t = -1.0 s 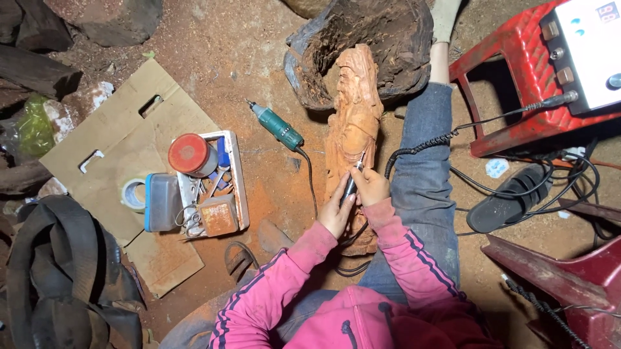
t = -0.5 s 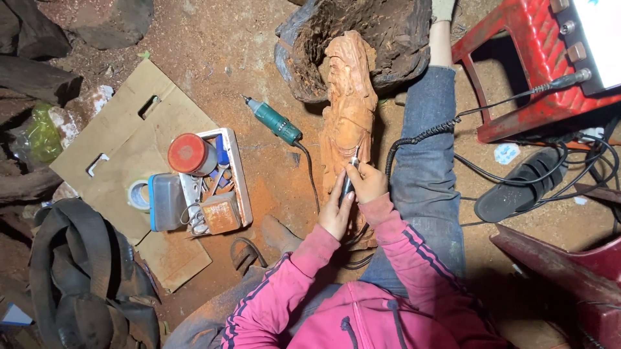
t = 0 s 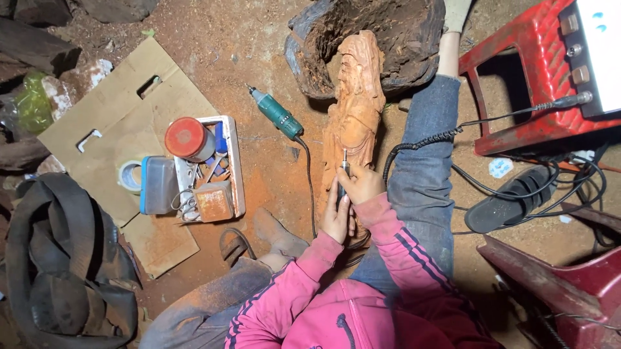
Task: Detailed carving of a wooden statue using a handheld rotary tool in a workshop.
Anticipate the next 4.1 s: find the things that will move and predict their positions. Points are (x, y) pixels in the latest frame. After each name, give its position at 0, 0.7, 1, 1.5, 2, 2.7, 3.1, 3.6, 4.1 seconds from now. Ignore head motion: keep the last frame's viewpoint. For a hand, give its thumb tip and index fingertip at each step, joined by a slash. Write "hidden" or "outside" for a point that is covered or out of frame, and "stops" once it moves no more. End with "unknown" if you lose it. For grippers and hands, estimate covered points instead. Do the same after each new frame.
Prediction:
black and silver rotary carving handpiece: (343, 182) (339, 177) (342, 177) (342, 177) (350, 175) (373, 185) (370, 182) stops
left hand: (344, 197)/(335, 177) (343, 187)/(335, 165) (346, 187)/(338, 162) (346, 188)/(338, 164) (350, 187)/(343, 163) (386, 200)/(368, 171) (380, 203)/(361, 177) stops
right hand: (336, 171)/(348, 185) (332, 161)/(347, 176) (341, 161)/(350, 176) (342, 161)/(351, 173) (353, 159)/(361, 173) (365, 171)/(375, 176) (356, 166)/(369, 172) stops

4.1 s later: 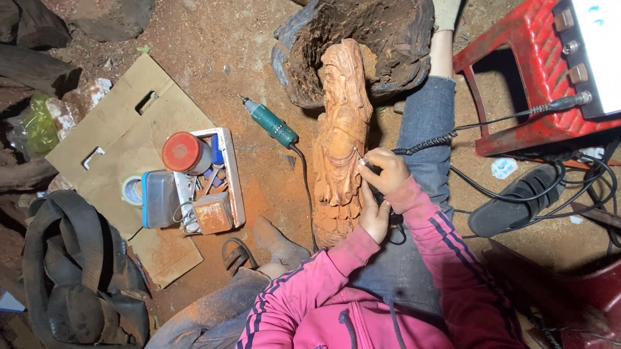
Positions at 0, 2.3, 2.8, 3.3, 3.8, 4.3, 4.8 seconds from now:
black and silver rotary carving handpiece: (373, 181) (360, 227) (367, 221) (341, 198) (349, 170) stops
left hand: (387, 202)/(363, 175) outside (347, 272)/(348, 252) (338, 213)/(335, 191) (349, 185)/(349, 159) stops
right hand: (360, 166)/(371, 172) (363, 195)/(352, 197) (373, 190)/(366, 195) (342, 180)/(343, 196) (354, 150)/(351, 168) (357, 149)/(353, 166) (351, 149)/(350, 166)

